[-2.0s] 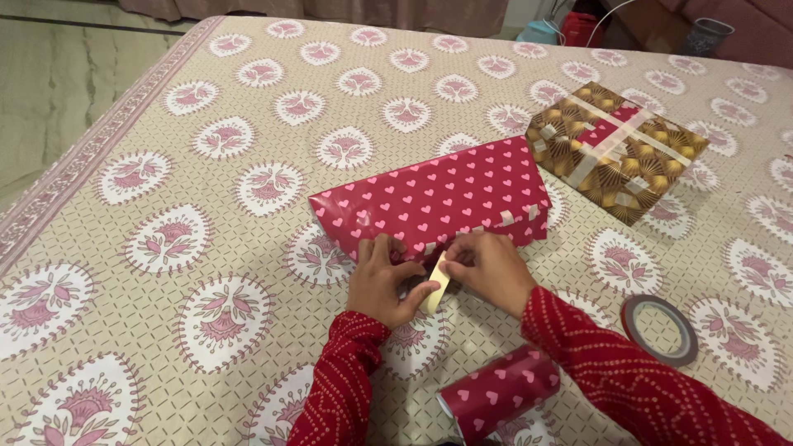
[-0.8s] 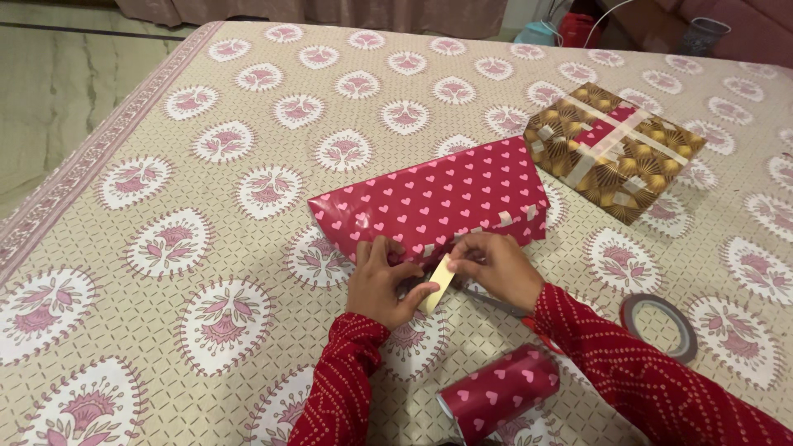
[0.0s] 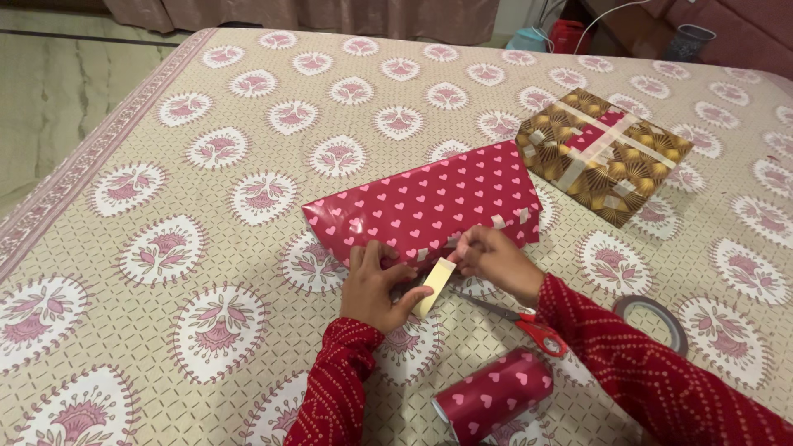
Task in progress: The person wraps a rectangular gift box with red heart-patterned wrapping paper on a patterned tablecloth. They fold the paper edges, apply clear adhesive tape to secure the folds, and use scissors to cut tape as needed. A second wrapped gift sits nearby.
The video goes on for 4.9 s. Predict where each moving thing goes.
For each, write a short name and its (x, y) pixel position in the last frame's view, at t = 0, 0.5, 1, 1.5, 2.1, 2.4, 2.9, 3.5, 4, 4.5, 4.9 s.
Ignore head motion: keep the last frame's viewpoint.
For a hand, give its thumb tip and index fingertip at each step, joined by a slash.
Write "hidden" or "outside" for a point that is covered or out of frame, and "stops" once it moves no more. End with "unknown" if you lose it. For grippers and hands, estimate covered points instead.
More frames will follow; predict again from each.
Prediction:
red-handled scissors: (520, 321) (520, 321) (520, 321) (521, 317) (529, 306) (526, 289) (510, 301) stops
right hand: (455, 249)/(453, 253) (449, 263)/(450, 266) (459, 265)/(458, 268) (553, 336)/(556, 310) (553, 337)/(552, 334) (535, 317)/(548, 322) (516, 332)/(543, 319) (515, 329)/(539, 317) (520, 321)/(537, 317) (521, 320)/(542, 312) (533, 312)/(544, 307)

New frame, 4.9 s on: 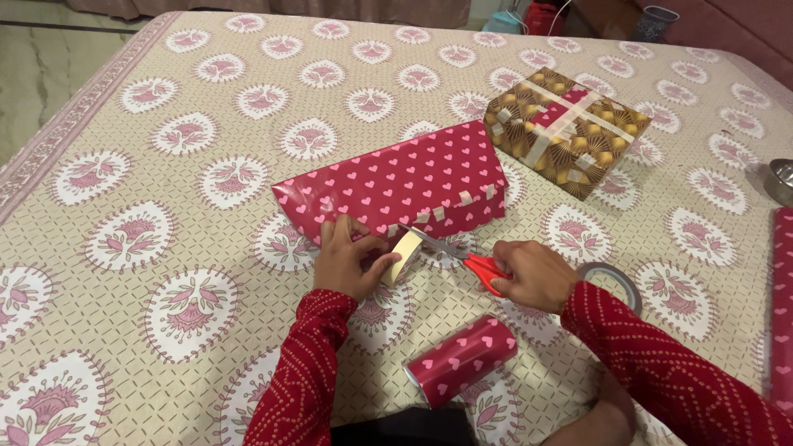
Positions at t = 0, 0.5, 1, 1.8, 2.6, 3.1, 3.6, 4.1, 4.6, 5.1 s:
cream masking tape roll: (401, 259) (404, 258) (404, 257) (403, 258) (403, 259) (400, 263) (428, 292) (456, 306) (510, 270) (507, 262)
red-handled scissors: (468, 260) (472, 248) (447, 258) stops
left hand: (401, 261)/(381, 252) (403, 262)/(381, 252) (393, 262)/(383, 250) (402, 261)/(380, 250) (405, 258)/(371, 236) (407, 261)/(368, 238) (375, 251)/(378, 236) (365, 244)/(374, 234) stops
right hand: (500, 281)/(511, 276) (498, 271)/(509, 261) (480, 268)/(480, 253) (426, 298)/(422, 284) (410, 289)/(414, 291) (401, 249)/(397, 214) (437, 283)/(430, 261) (461, 291)/(445, 262) (511, 261)/(508, 248) (415, 240)/(414, 237)

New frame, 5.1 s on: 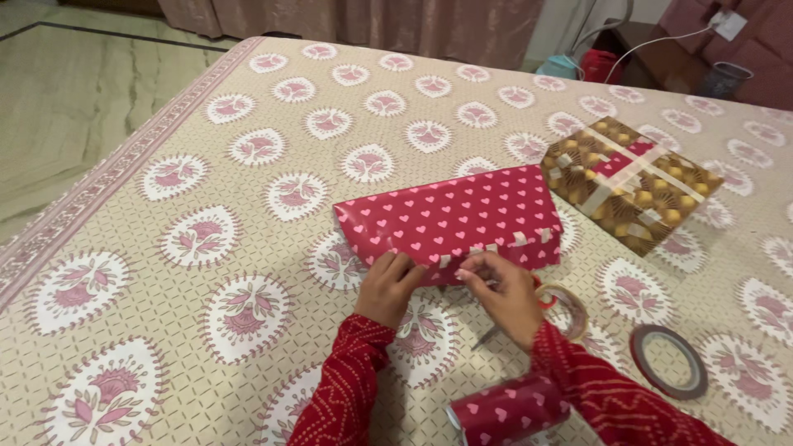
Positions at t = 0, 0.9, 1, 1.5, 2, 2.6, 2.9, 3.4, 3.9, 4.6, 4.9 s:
left hand: (417, 275)/(422, 269) (411, 274)/(407, 246) (412, 272)/(407, 245) (410, 275)/(407, 245) (409, 271)/(408, 247) (410, 272)/(408, 246) (411, 273)/(407, 246) (411, 274)/(408, 246) stops
right hand: (465, 277)/(463, 274) (431, 263)/(437, 258) (429, 261)/(435, 259) (426, 262)/(434, 260) (423, 268)/(426, 263) (422, 273)/(424, 264) (428, 274)/(429, 269) (426, 273)/(426, 264) stops

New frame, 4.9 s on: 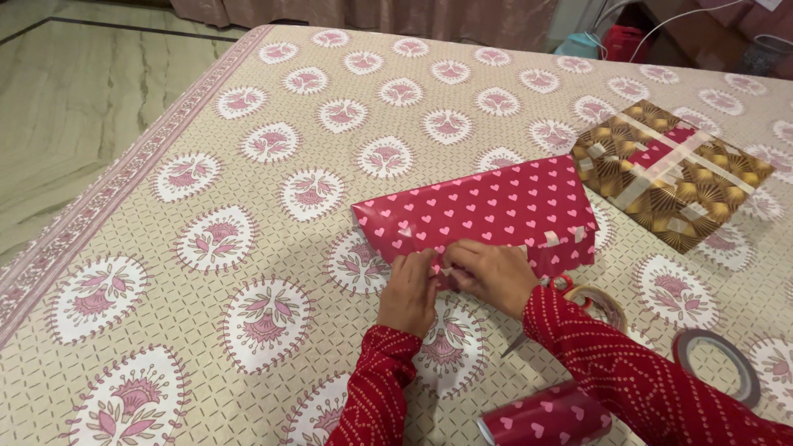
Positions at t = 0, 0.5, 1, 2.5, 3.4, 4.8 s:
box in red heart-patterned paper: (478, 219) (474, 222) (473, 225) (460, 252) (446, 245) (448, 244)
left hand: (432, 277)/(433, 253) (428, 282)/(434, 266) (448, 283)/(435, 267) (360, 258)/(319, 243) (411, 276)/(431, 225) (425, 278)/(429, 238)
right hand: (453, 268)/(452, 262) (530, 252)/(531, 227) (567, 250)/(583, 209) (544, 221)/(560, 188) (533, 206)/(529, 159) (430, 230)/(416, 197)

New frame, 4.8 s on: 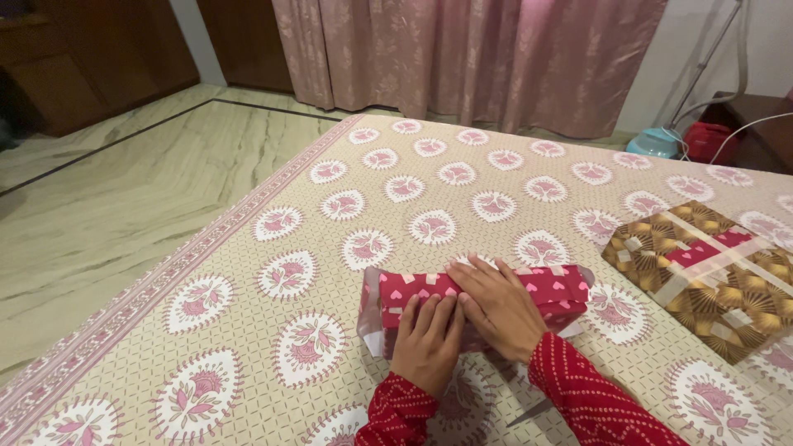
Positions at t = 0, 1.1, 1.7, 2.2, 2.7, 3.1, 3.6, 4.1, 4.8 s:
left hand: (450, 333)/(457, 298) (388, 289)/(386, 279) (390, 288)/(389, 280) (388, 288)/(393, 283) (389, 288)/(390, 283) (391, 290)/(393, 285) (391, 294)/(396, 279) (391, 292)/(394, 288) (390, 294)/(389, 277)
right hand: (461, 293)/(454, 263) (458, 306)/(454, 279) (458, 309)/(455, 280) (459, 306)/(454, 278) (452, 297)/(446, 267) (412, 294)/(404, 275) (417, 298)/(408, 276) stops

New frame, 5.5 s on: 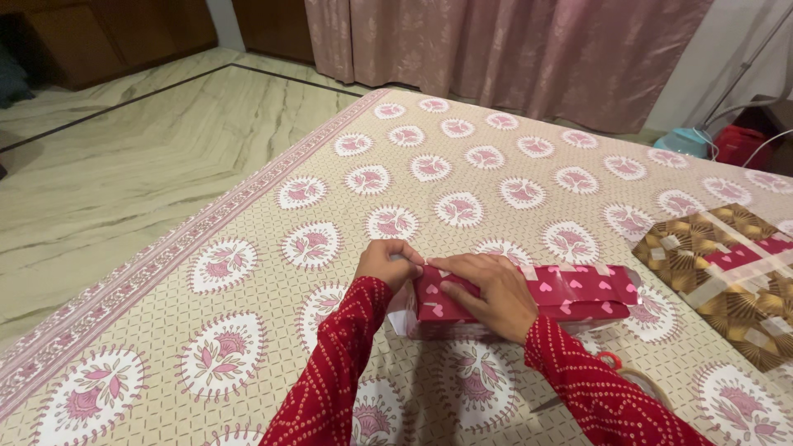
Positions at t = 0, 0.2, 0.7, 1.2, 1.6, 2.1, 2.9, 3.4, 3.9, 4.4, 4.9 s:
left hand: (415, 270)/(417, 266) (414, 268)/(417, 267) (418, 272)/(416, 264) (412, 268)/(415, 268) (418, 271)/(412, 270) (383, 276)/(376, 265) (417, 284)/(393, 262) (418, 283)/(382, 262) (418, 286)/(422, 278) stops
right hand: (443, 286)/(434, 261) (442, 289)/(434, 264) (445, 289)/(435, 264) (443, 290)/(434, 267) (443, 290)/(432, 268) (444, 288)/(434, 267) (444, 290)/(433, 269) (442, 292)/(430, 269) (443, 293)/(434, 270) (444, 297)/(433, 276) (448, 294)/(437, 277)

